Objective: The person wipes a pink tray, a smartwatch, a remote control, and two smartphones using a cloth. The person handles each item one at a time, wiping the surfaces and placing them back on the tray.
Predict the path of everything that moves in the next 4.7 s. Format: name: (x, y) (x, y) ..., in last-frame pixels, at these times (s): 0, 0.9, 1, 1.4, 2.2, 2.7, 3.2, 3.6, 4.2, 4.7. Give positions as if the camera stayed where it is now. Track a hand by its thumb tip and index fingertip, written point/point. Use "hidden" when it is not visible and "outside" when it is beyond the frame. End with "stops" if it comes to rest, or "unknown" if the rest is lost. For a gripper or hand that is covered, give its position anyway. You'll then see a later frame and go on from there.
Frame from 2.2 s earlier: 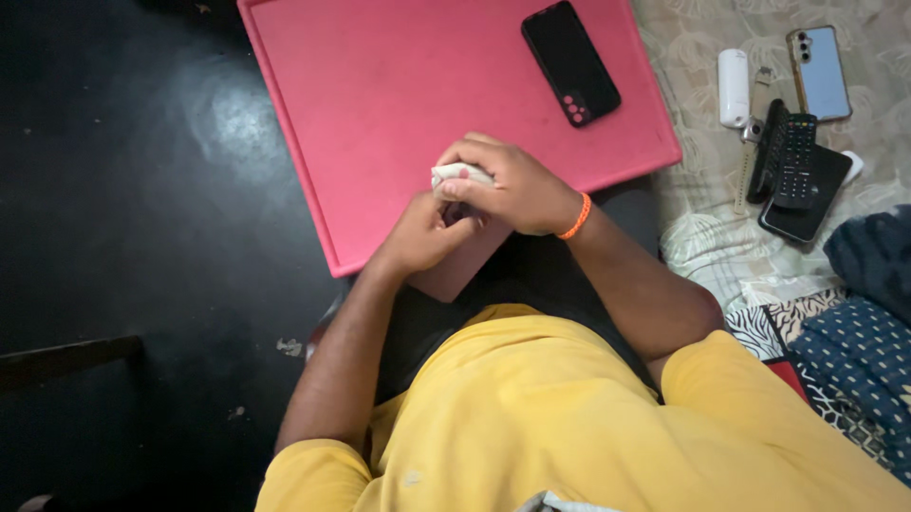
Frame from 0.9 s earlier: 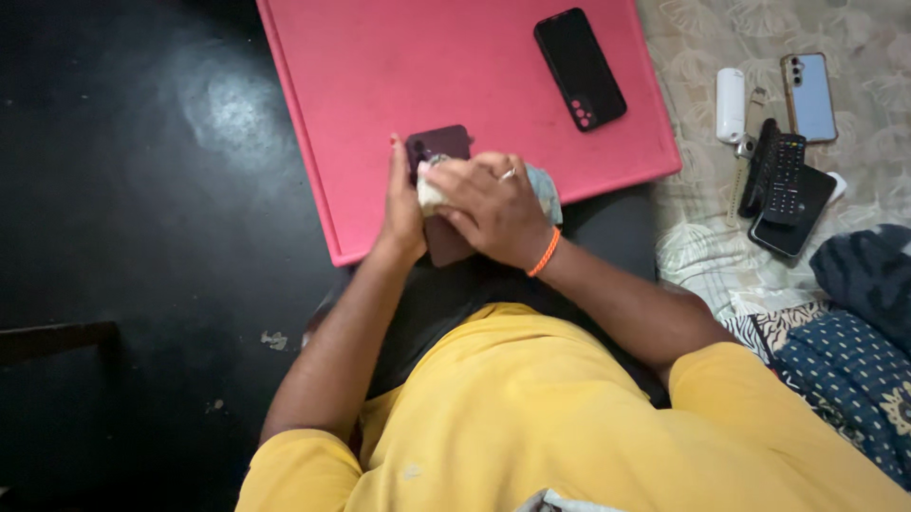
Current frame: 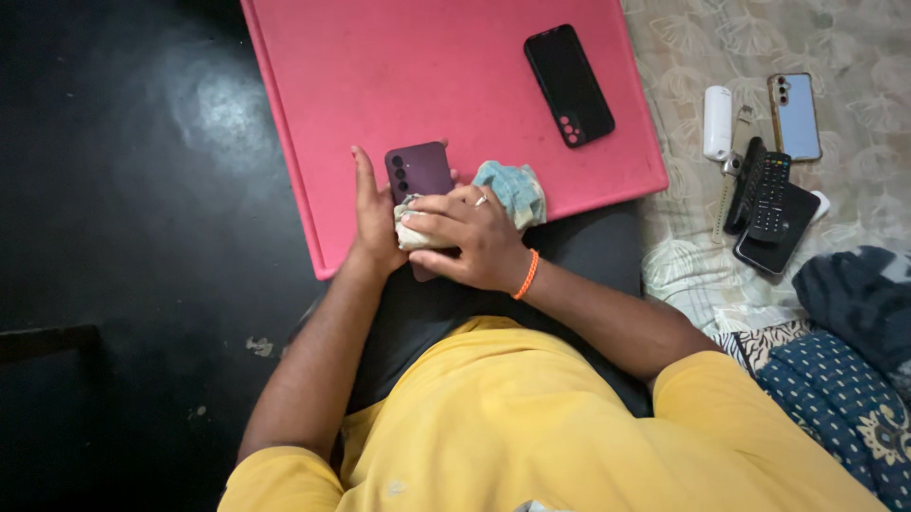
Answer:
purple smartphone: (426, 208) (422, 212) (426, 220) (423, 216) (421, 219) (428, 216) (431, 229) (438, 226) stops
white and light blue cloth: (477, 208) (475, 200) (469, 188) (463, 208) (467, 199) (477, 191) (472, 204) (477, 184) (466, 214) (456, 187)
left hand: (348, 152)/(442, 155) (350, 155)/(435, 156) (355, 160)/(435, 160) (346, 166)/(435, 168) (354, 168)/(429, 161) (368, 168)/(430, 155) (368, 170)/(427, 165) (372, 168)/(438, 155) (375, 173)/(444, 163) (380, 177)/(453, 162)
right hand: (420, 255)/(409, 219) (417, 238)/(405, 209) (422, 215)/(411, 182) (419, 249)/(402, 222) (421, 230)/(409, 197) (429, 208)/(424, 177) (410, 216)/(414, 193) (419, 170)/(425, 149) (437, 233)/(423, 194) (420, 192)/(414, 153)

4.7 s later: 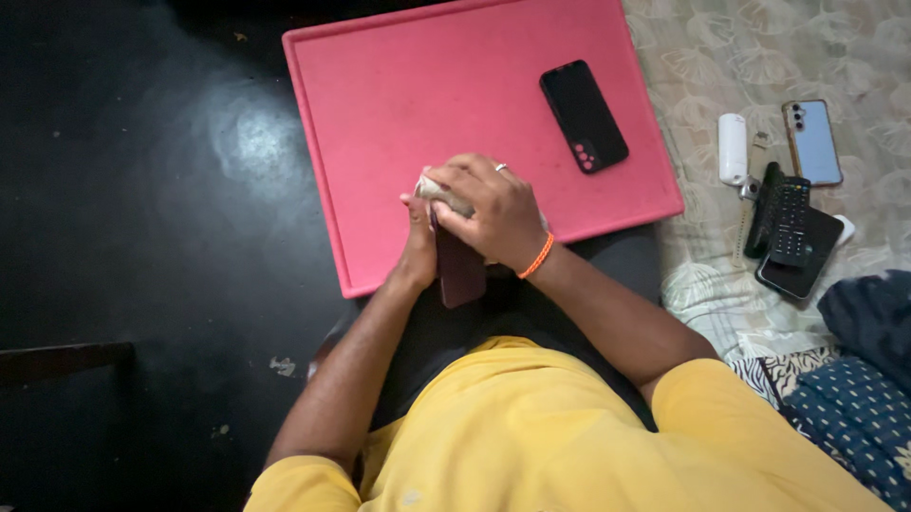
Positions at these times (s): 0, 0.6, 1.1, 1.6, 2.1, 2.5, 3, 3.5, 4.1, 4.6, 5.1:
purple smartphone: (457, 245) (454, 240) (453, 245) (449, 237) (452, 240) (448, 229) (432, 218) (439, 220) (414, 205) (421, 209) (410, 209)
white and light blue cloth: (470, 203) (486, 227) (467, 197) (480, 224) (463, 196) (490, 211) (493, 231) (486, 193) (494, 233) (488, 199) (486, 226)
left hand: (400, 196)/(468, 182) (411, 190)/(452, 158) (406, 189)/(451, 168) (380, 196)/(446, 151) (400, 191)/(458, 177) (397, 178)/(434, 152) (381, 170)/(429, 150) (383, 174)/(427, 147) (373, 166)/(401, 138) (372, 166)/(404, 141) (347, 176)/(414, 160)
right hand: (437, 209)/(432, 172) (438, 241)/(430, 207) (433, 200)/(430, 163) (435, 237)/(427, 205) (436, 193)/(436, 157) (449, 220)/(447, 185) (440, 255)/(427, 225) (438, 208)/(438, 161) (449, 263)/(437, 228) (433, 220)/(426, 176) (442, 261)/(423, 238)

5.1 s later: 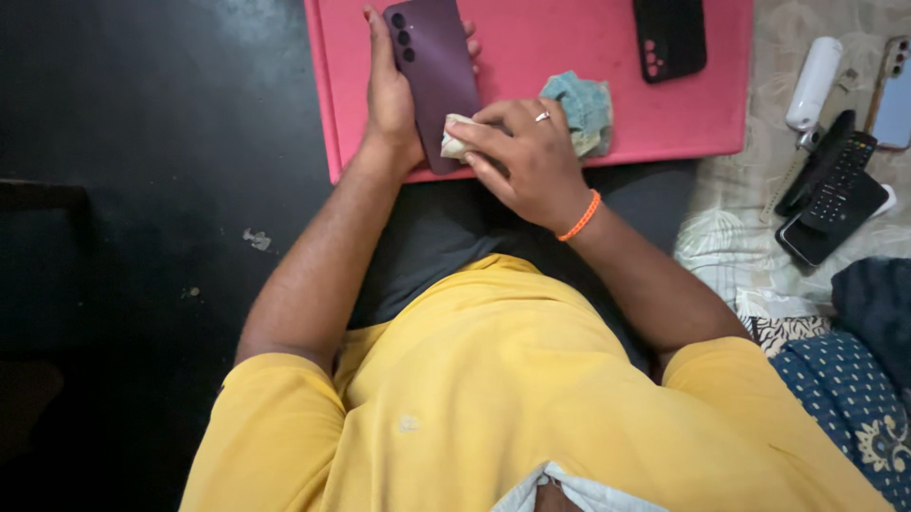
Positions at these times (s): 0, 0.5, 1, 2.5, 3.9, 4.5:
purple smartphone: (437, 82) (450, 83) (445, 78) (454, 88) (444, 88) (439, 85)
white and light blue cloth: (535, 124) (531, 39) (523, 114) (588, 121) (570, 132) (544, 143)
left hand: (362, 17)/(453, 13) (383, 2)/outside (379, 1)/outside (389, 8)/outside (374, 13)/outside (369, 13)/outside
right hand: (470, 159)/(454, 125) (458, 32)/outside (449, 138)/(437, 99) (514, 149)/(513, 109) (492, 180)/(487, 155) (455, 187)/(444, 181)

